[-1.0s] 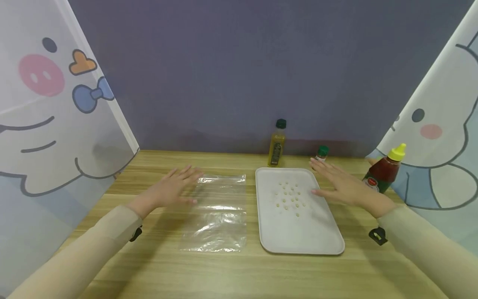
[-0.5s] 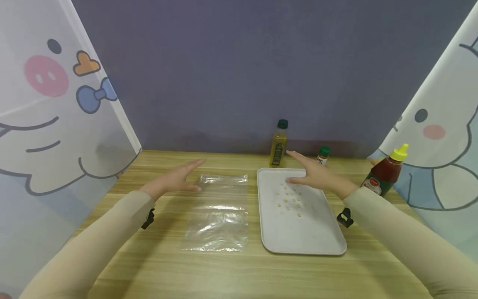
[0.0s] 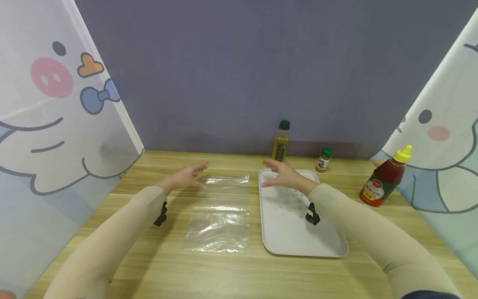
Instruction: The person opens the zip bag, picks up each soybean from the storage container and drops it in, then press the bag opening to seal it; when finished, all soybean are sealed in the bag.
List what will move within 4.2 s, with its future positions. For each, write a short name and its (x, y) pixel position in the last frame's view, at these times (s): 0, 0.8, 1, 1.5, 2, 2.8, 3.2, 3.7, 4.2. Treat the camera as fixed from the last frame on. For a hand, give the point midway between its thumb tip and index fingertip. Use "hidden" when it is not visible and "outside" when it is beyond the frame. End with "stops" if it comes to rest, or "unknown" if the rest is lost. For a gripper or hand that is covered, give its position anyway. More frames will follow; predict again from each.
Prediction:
left hand: (204, 176) (208, 182) (209, 183) (210, 179) (211, 177) (211, 181) (220, 177) (229, 180) (231, 182)
right hand: (262, 173) (243, 180) (243, 182) (242, 177) (237, 173) (236, 179) stops

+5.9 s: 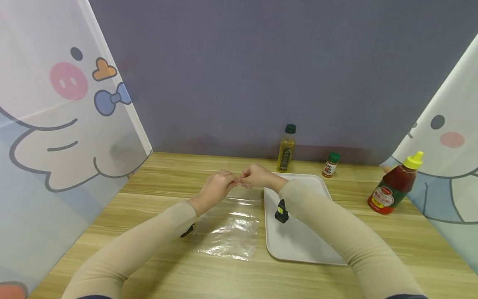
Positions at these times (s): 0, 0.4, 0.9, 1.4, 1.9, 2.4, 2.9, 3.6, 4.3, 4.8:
clear plastic zip bag: (230, 219) (231, 221) (229, 223) (235, 221) (236, 219) (238, 216) (240, 213) (236, 212) (235, 211) (233, 207)
left hand: (236, 186) (237, 186) (235, 186) (238, 190) (243, 198) (247, 205) (247, 209) (236, 194) (240, 196) (228, 181)
right hand: (239, 185) (239, 187) (239, 185) (240, 179) (243, 177) (244, 173) (245, 170) (247, 177) (256, 179) (257, 176)

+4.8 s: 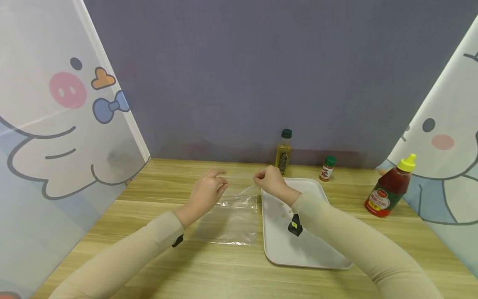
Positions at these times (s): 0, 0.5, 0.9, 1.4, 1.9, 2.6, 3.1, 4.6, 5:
soybean: hidden hidden hidden hidden hidden hidden (294, 192) (288, 184) (273, 178)
left hand: (226, 186) (217, 185) (215, 198) (217, 197) (216, 192) (219, 198) (222, 198) stops
right hand: (254, 181) (252, 185) (253, 195) (253, 195) (254, 189) (268, 185) (296, 187) (289, 185) (274, 179)

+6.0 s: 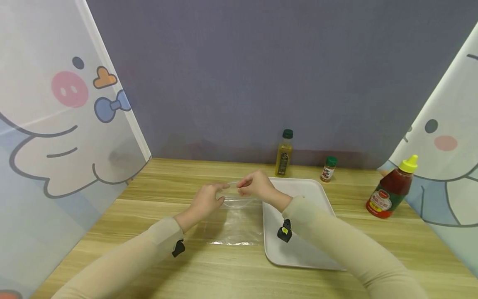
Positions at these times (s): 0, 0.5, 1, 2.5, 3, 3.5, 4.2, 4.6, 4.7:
soybean: hidden hidden hidden (286, 195) (284, 188) (272, 180) (244, 187) hidden hidden
right hand: (237, 192) (238, 194) (255, 182) (287, 197) (285, 189) (272, 181) (243, 189) stops

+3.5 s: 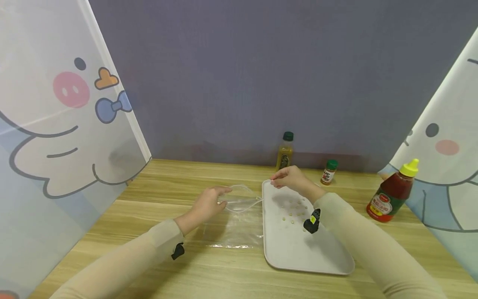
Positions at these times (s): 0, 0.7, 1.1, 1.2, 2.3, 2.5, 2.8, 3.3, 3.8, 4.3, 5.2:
soybean: (272, 183) (244, 189) hidden hidden hidden hidden hidden hidden hidden hidden hidden
soybean: hidden hidden hidden hidden (303, 199) (303, 199) (303, 199) (303, 198) (306, 195) (291, 186) (246, 191)
right hand: (272, 183) (242, 191) (242, 190) (244, 189) (305, 194) (309, 199) (308, 202) (306, 204) (308, 198) (292, 189) (245, 193)

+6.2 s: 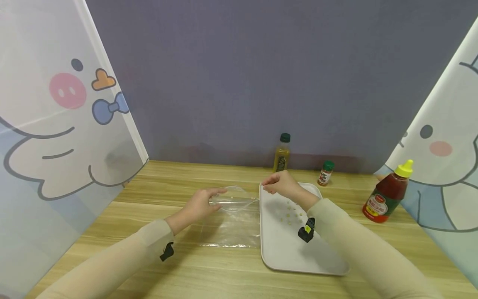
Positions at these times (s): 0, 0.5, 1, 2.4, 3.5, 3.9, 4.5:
soybean: (288, 202) (288, 202) (288, 203) (260, 192) hidden hidden hidden
right hand: (264, 189) (284, 196) (289, 205) (259, 194) (247, 192) (269, 189) (295, 199)

